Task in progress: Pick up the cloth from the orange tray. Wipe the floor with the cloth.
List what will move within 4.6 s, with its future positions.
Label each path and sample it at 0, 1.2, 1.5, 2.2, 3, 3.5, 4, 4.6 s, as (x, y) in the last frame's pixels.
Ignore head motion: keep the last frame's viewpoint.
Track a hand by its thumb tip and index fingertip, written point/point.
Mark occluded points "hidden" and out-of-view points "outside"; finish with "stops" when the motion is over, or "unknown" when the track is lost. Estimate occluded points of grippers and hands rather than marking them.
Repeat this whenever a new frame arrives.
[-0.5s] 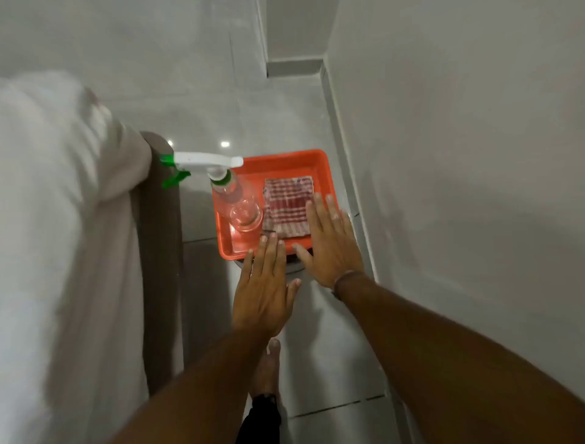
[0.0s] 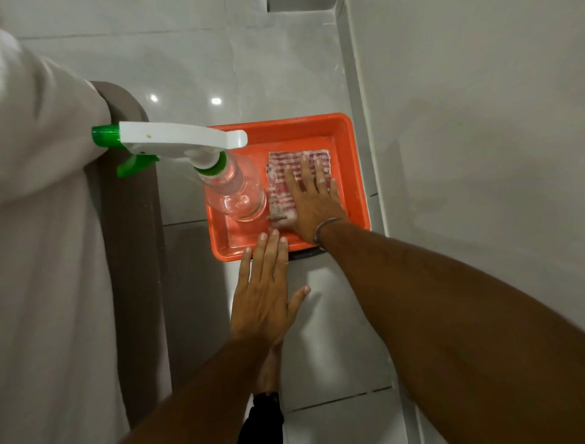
red and white checked cloth: (298, 186) (366, 368) (368, 321) (368, 321) (385, 407) (368, 315) (373, 339) (370, 314)
left hand: (305, 281)/(277, 238) (345, 384)/(319, 342) (344, 347)/(322, 316) (330, 342)/(315, 318) stops
right hand: (274, 216)/(290, 166) (375, 370)/(368, 347) (371, 333)/(369, 311) (353, 318)/(363, 296) (375, 406)/(380, 385) (356, 317)/(368, 292) (364, 346)/(368, 324) (358, 315)/(367, 290)

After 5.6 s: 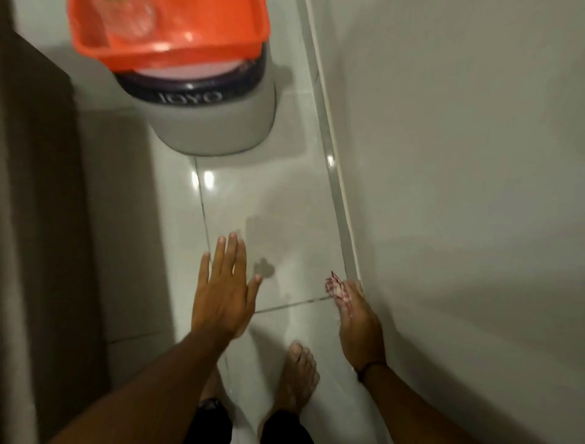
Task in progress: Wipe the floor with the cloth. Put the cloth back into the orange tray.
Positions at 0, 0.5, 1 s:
red and white checked cloth: (339, 291) outside (213, 6)
left hand: (256, 271)/(235, 239) (210, 68)/(183, 33) (211, 88)/(189, 50)
right hand: (342, 300)/(345, 278) outside (185, 11)/outside

